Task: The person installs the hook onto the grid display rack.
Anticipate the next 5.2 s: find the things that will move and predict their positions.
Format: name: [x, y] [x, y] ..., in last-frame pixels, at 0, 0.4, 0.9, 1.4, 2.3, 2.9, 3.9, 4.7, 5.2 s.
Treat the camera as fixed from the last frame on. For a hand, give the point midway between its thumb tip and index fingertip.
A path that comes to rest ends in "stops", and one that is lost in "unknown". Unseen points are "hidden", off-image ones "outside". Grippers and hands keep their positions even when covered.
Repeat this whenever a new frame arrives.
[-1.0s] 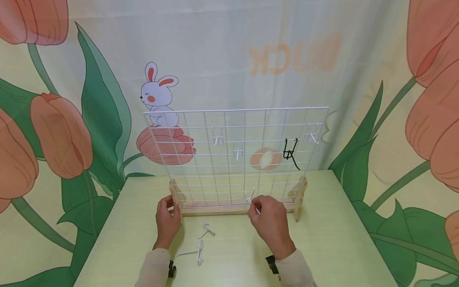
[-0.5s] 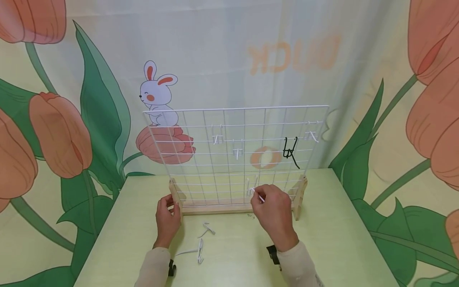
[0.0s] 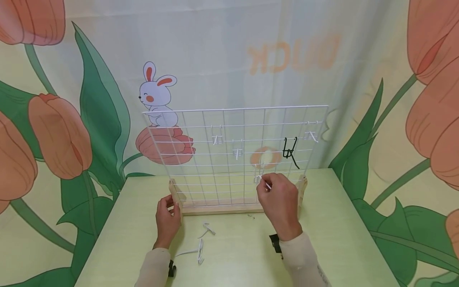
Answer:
long white wire hook: [261, 178] [266, 168] [270, 161] [269, 162] stops
right hand: [260, 177] [265, 168] [268, 162] [268, 163] [267, 166] [271, 177] [233, 215] [209, 236] [203, 243]

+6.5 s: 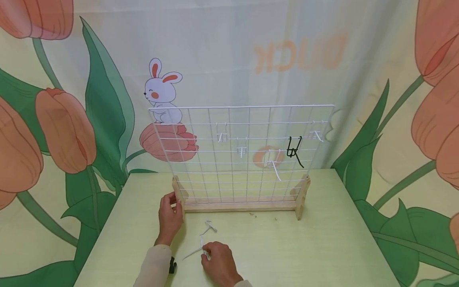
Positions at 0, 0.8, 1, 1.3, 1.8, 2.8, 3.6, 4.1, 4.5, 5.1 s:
long white wire hook: [200, 250] [203, 249] [204, 248] [205, 248] [205, 247] [204, 246] [204, 246] [206, 247] [206, 244] [210, 224]
right hand: [205, 243] [213, 237] [213, 235] [215, 231] [217, 233] [209, 241] [209, 241] [211, 242] [211, 237] [213, 219]

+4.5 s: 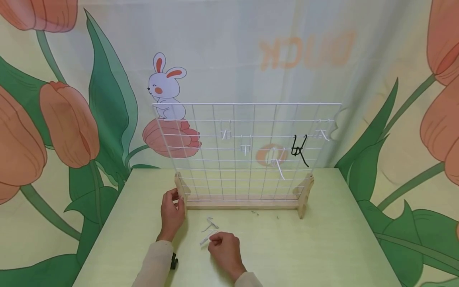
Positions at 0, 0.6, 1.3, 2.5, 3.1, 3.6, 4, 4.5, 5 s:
long white wire hook: [207, 241] [212, 221] [212, 199] [212, 168] stops
right hand: [213, 234] [215, 216] [214, 195] [213, 167] stops

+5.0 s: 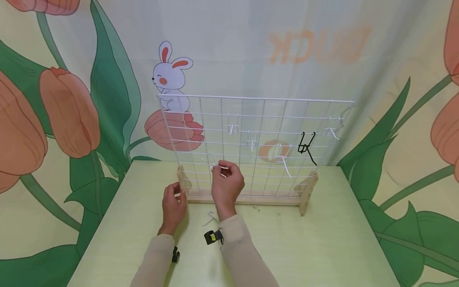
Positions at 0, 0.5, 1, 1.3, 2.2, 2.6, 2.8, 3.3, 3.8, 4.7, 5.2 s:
right hand: [219, 163] [219, 162] [220, 163] [221, 163] [216, 169] [216, 172] [216, 173] [221, 181] [222, 193] [216, 209] [216, 210]

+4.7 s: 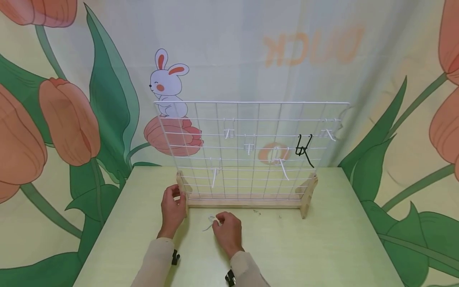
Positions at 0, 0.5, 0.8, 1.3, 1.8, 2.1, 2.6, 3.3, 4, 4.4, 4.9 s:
right hand: [216, 213] [216, 214] [216, 215] [219, 217] [221, 214] [224, 213] [220, 220] stops

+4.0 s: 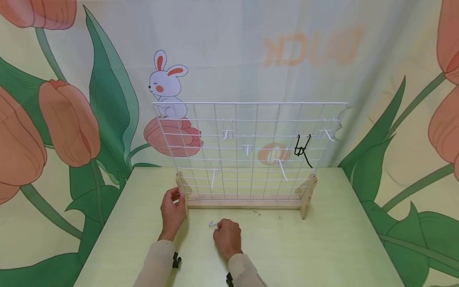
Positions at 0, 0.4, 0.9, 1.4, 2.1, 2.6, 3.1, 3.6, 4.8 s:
short white wire hook: [214, 225] [214, 226] [214, 226] [216, 224] [215, 212] [212, 205] [209, 200] [206, 188] [197, 157]
right hand: [218, 221] [218, 222] [218, 222] [219, 219] [218, 208] [216, 202] [213, 197] [209, 187] [199, 157]

